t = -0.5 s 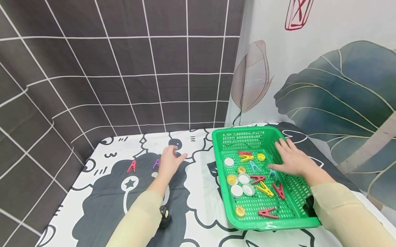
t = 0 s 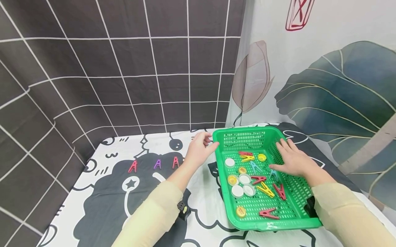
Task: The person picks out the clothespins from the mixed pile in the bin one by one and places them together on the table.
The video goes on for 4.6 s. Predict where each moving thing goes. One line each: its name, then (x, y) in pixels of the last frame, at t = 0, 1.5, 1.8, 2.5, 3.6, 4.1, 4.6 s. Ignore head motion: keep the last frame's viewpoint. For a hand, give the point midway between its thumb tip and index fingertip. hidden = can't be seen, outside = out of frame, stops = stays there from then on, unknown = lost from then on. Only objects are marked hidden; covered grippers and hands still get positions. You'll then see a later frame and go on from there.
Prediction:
yellow clothespin: (265, 189) (265, 189) (265, 189) (266, 193) (267, 199) (271, 194) (271, 178)
left hand: (217, 140) (278, 180) (274, 185) (268, 194) (268, 202) (271, 196) (271, 180)

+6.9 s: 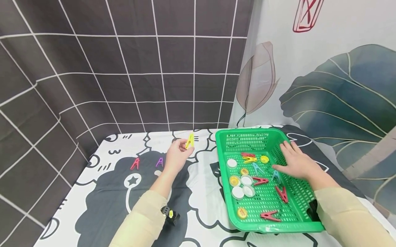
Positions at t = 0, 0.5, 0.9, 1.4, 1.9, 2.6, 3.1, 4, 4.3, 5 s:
yellow clothespin: (191, 141) (191, 149) (192, 154) (195, 158) stops
left hand: (193, 145) (194, 152) (195, 157) (198, 162) (197, 165) (198, 165) (207, 151) (256, 171) (267, 185) (284, 206)

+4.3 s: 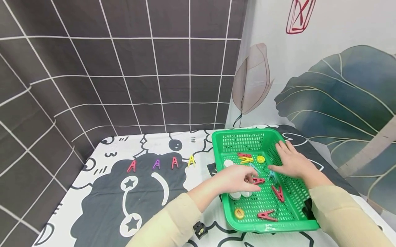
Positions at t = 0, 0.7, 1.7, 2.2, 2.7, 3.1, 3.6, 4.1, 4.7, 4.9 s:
large red clothespin: (267, 215) (267, 215) (267, 218) (259, 219) (265, 216) (269, 211) (268, 194) (255, 174) (236, 161) (229, 158)
left hand: (263, 185) (281, 205) (278, 217) (272, 224) (277, 218) (279, 211) (276, 189) (259, 168) (238, 156) (230, 153)

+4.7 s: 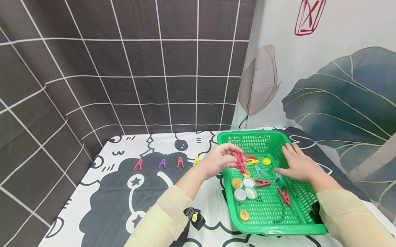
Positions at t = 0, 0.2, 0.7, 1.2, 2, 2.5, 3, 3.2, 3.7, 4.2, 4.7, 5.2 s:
large red clothespin: (241, 162) (234, 159) (216, 156) (200, 158) (163, 164) (140, 169) (129, 172) (128, 174) (130, 177) (135, 181) stops
left hand: (244, 157) (236, 154) (216, 152) (199, 155) (161, 162) (139, 169) (131, 173) (132, 174) (130, 181) (135, 181) (133, 173) (163, 152)

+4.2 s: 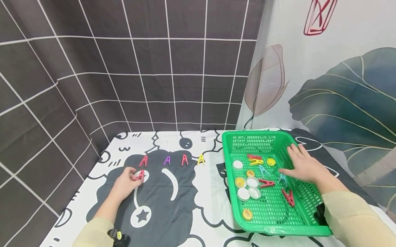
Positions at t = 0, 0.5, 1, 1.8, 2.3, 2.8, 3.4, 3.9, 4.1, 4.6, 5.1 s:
left hand: (140, 177) (138, 169) (168, 150) (229, 145) (252, 149) (275, 164) (273, 173) (282, 169) (282, 163) (277, 158) (286, 158)

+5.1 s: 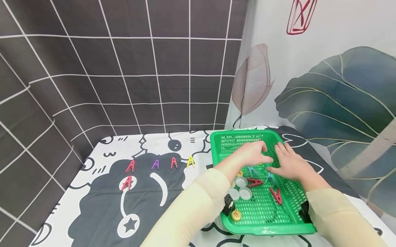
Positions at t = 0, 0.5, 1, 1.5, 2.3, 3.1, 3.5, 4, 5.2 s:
red clothespin: (255, 183) (255, 183) (255, 183) (258, 182) (262, 185) (271, 173) (249, 156) (222, 136) (165, 152)
left hand: (273, 157) (267, 167) (259, 178) (260, 187) (263, 189) (272, 175) (252, 159) (224, 137) (169, 153)

